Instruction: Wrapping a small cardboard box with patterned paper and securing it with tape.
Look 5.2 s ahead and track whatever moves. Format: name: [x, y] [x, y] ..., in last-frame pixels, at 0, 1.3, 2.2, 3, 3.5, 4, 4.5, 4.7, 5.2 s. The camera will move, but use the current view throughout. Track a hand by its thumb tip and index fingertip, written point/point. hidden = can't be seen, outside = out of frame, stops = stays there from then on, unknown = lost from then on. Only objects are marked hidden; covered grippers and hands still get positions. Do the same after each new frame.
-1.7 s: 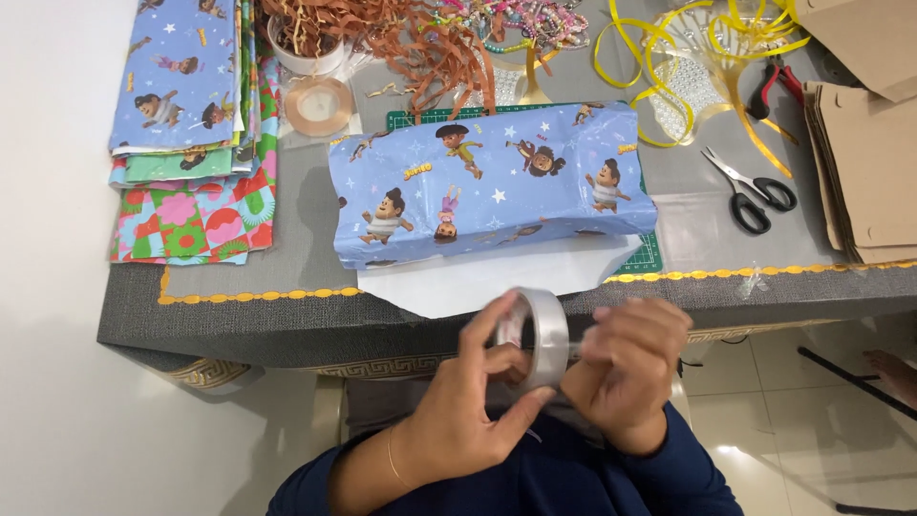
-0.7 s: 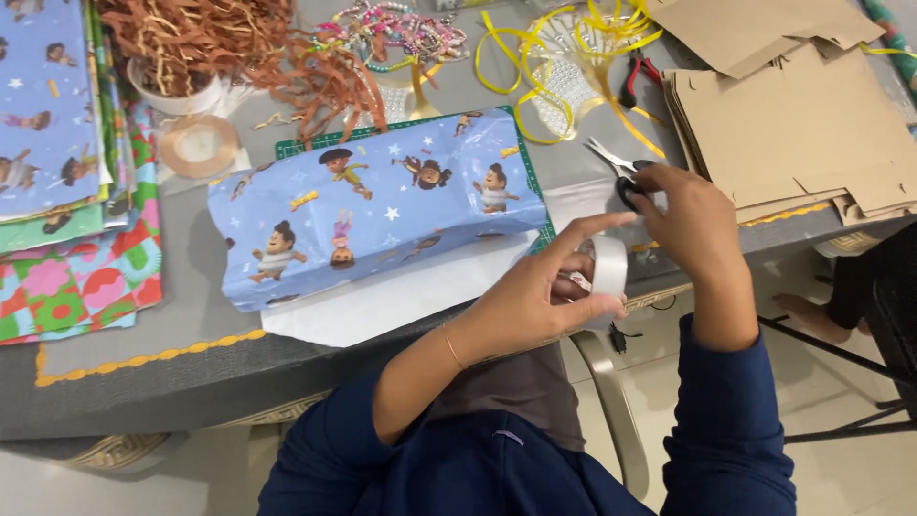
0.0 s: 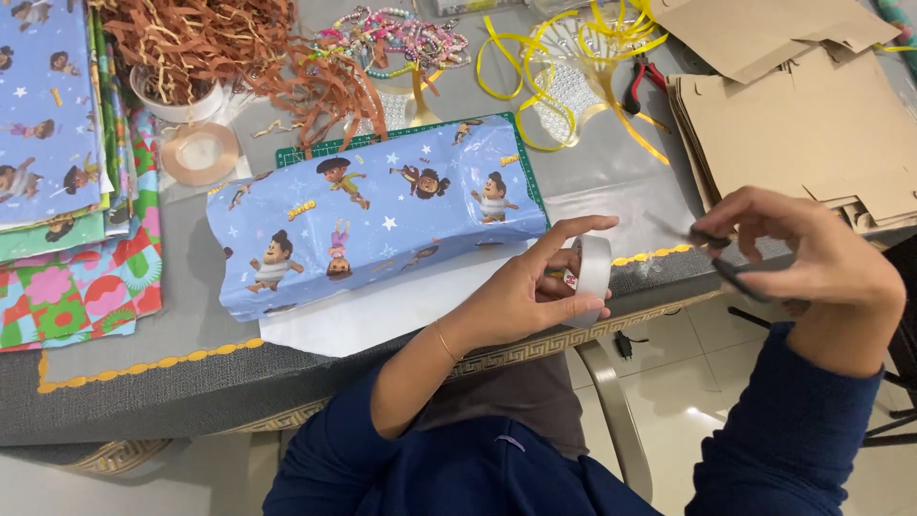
clear tape roll: [585, 281] [581, 281] [589, 284] [587, 290] [626, 195] [615, 196] stops
black-handled scissors: [708, 249] [682, 257] [667, 197] [636, 181] stops
left hand: [599, 306]/[613, 222] [596, 317]/[617, 231] [596, 322]/[590, 194] [545, 318]/[499, 211] [366, 328]/[406, 308] [357, 287]/[384, 276] [352, 272]/[381, 251] [347, 279]/[367, 263] [390, 272]/[371, 251]
right hand: [729, 267]/[697, 229] [712, 272]/[682, 244] [675, 222]/[685, 184] [635, 274]/[620, 259] [658, 197]/[658, 186] [450, 303]/[456, 260] [440, 256]/[450, 265] [439, 255]/[447, 267] [445, 243]/[444, 263]

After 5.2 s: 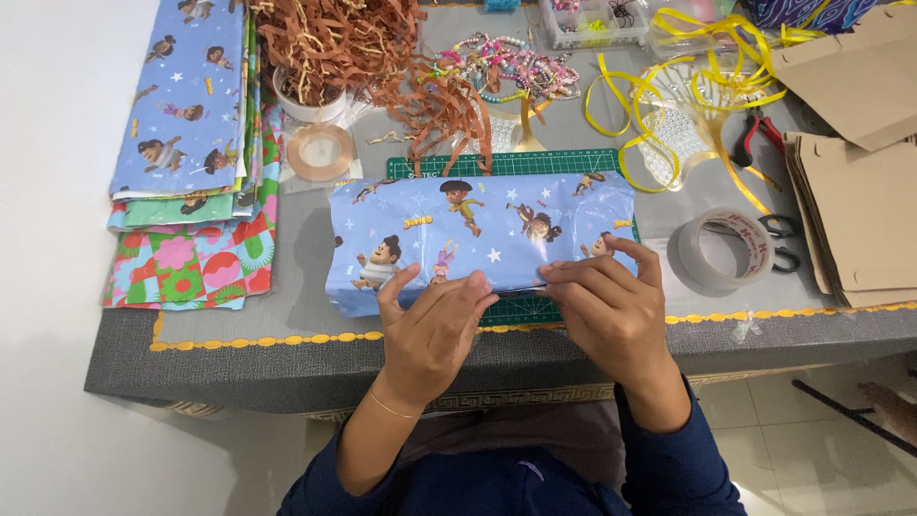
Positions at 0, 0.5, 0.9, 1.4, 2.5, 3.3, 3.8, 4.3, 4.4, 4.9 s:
left hand: [488, 294]/[487, 274] [486, 282]/[474, 244] [487, 280]/[478, 242] [484, 283]/[454, 228] [482, 282]/[473, 234] [482, 279]/[475, 238] [479, 280]/[485, 260] [488, 285]/[494, 278] [488, 284]/[495, 279] [467, 280]/[489, 283]
right hand: [550, 275]/[547, 295] [542, 269]/[540, 274] [500, 231]/[486, 227] [539, 264]/[541, 268] [515, 287]/[513, 286] [509, 281]/[503, 252] [510, 278]/[508, 288] [508, 273]/[502, 275] [506, 270]/[502, 274] [550, 286]/[556, 274]

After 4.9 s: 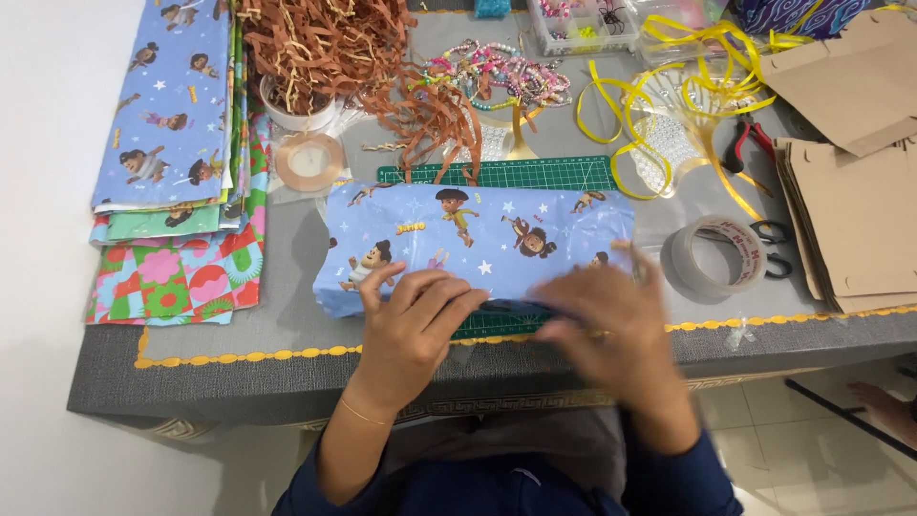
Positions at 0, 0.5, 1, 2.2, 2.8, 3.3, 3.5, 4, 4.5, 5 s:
box in blue cartoon wrapping paper: [476, 247] [497, 254] [498, 251] [501, 247] [505, 236] [509, 237] [507, 236] [504, 229] stops
left hand: [462, 292]/[484, 295] [433, 261]/[449, 237] [413, 330]/[426, 268] [459, 366]/[434, 303] [497, 358]/[474, 348] [466, 338]/[445, 298] [469, 322]/[468, 276] [483, 285]/[482, 293] [517, 317]/[531, 311] [537, 342]/[561, 332]
right hand: [546, 299]/[552, 287] [632, 258]/[585, 252] [579, 338]/[577, 292] [486, 367]/[484, 327] [539, 343]/[550, 347] [543, 339]/[574, 329] [549, 320]/[594, 285] [562, 294]/[562, 299] [553, 293]/[547, 290] [551, 292]/[541, 289]

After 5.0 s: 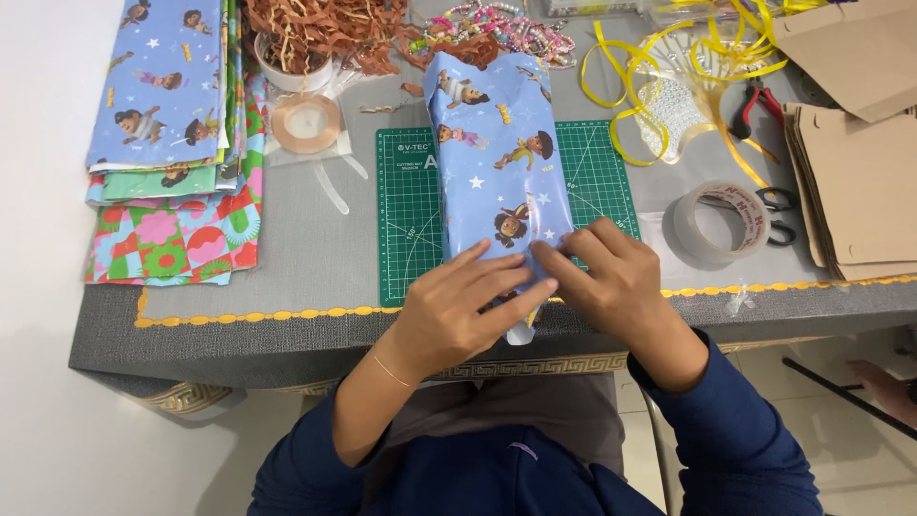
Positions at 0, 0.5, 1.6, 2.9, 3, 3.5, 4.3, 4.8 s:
left hand: [532, 296]/[556, 285] [508, 312]/[536, 308] [514, 305]/[492, 301] [510, 269]/[533, 250] [519, 275]/[535, 251] [513, 273]/[520, 267] [506, 299]/[527, 290] [481, 291]/[515, 267]
right hand: [548, 253]/[538, 249] [549, 250]/[531, 242] [537, 302]/[548, 301] [525, 349]/[524, 339] [524, 336]/[547, 325] [548, 295]/[561, 297] [498, 324]/[511, 298] [497, 331]/[493, 312]

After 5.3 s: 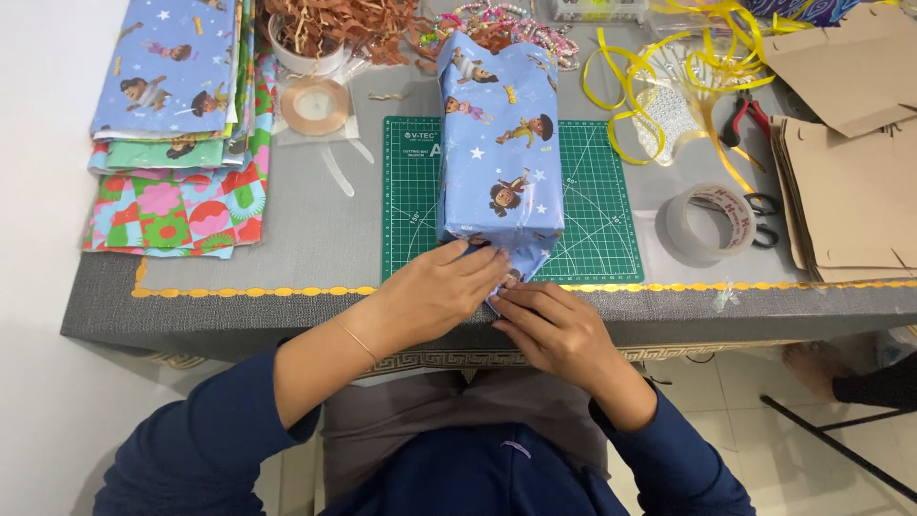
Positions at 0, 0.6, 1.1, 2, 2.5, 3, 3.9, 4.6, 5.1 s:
clear tape roll: [709, 224] [709, 224] [709, 224] [709, 224] [709, 224] [692, 229] [517, 316] [477, 305] [471, 302]
box in blue cartoon wrapping paper: [502, 158] [503, 156] [498, 148] [504, 138] [506, 136] [503, 155] stops
left hand: [484, 287]/[502, 272] [478, 265]/[492, 249] [487, 255]/[482, 247] [482, 236]/[465, 237] [502, 223]/[491, 209] [552, 308]/[533, 254] [536, 389]/[520, 315] [516, 344]/[506, 320] [515, 344]/[495, 311]
right hand: [497, 317]/[492, 303] [508, 291]/[502, 296] [516, 239]/[513, 249] [498, 216]/[500, 220] [635, 201]/[654, 187] [695, 274]/[703, 268] [571, 340]/[573, 288] [519, 355]/[535, 349] [516, 344]/[523, 346]

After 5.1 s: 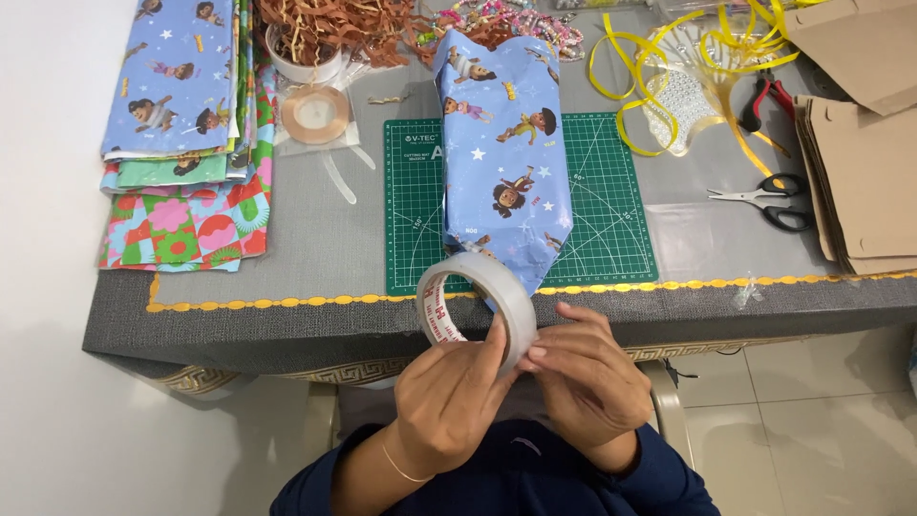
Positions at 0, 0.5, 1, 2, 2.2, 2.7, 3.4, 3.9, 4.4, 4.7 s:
clear tape roll: [476, 314] [500, 356] [512, 367] [495, 385] [496, 383] [498, 380] [494, 374] stops
left hand: [524, 355]/[500, 323] [531, 406]/[517, 356] [520, 403]/[510, 372] [513, 396]/[509, 384] [513, 392]/[509, 385] [514, 388]/[510, 381] [519, 382]/[506, 374] [516, 375]/[502, 369] [523, 383]/[503, 372] [521, 375]/[501, 364]
right hand: [525, 355]/[532, 358] [553, 390]/[533, 345] [565, 372]/[540, 334] [536, 383]/[525, 372] [535, 383]/[527, 375] [535, 379]/[529, 373] [532, 357]/[522, 354] [527, 361]/[527, 348] [532, 357]/[527, 353] [527, 356]/[527, 357]

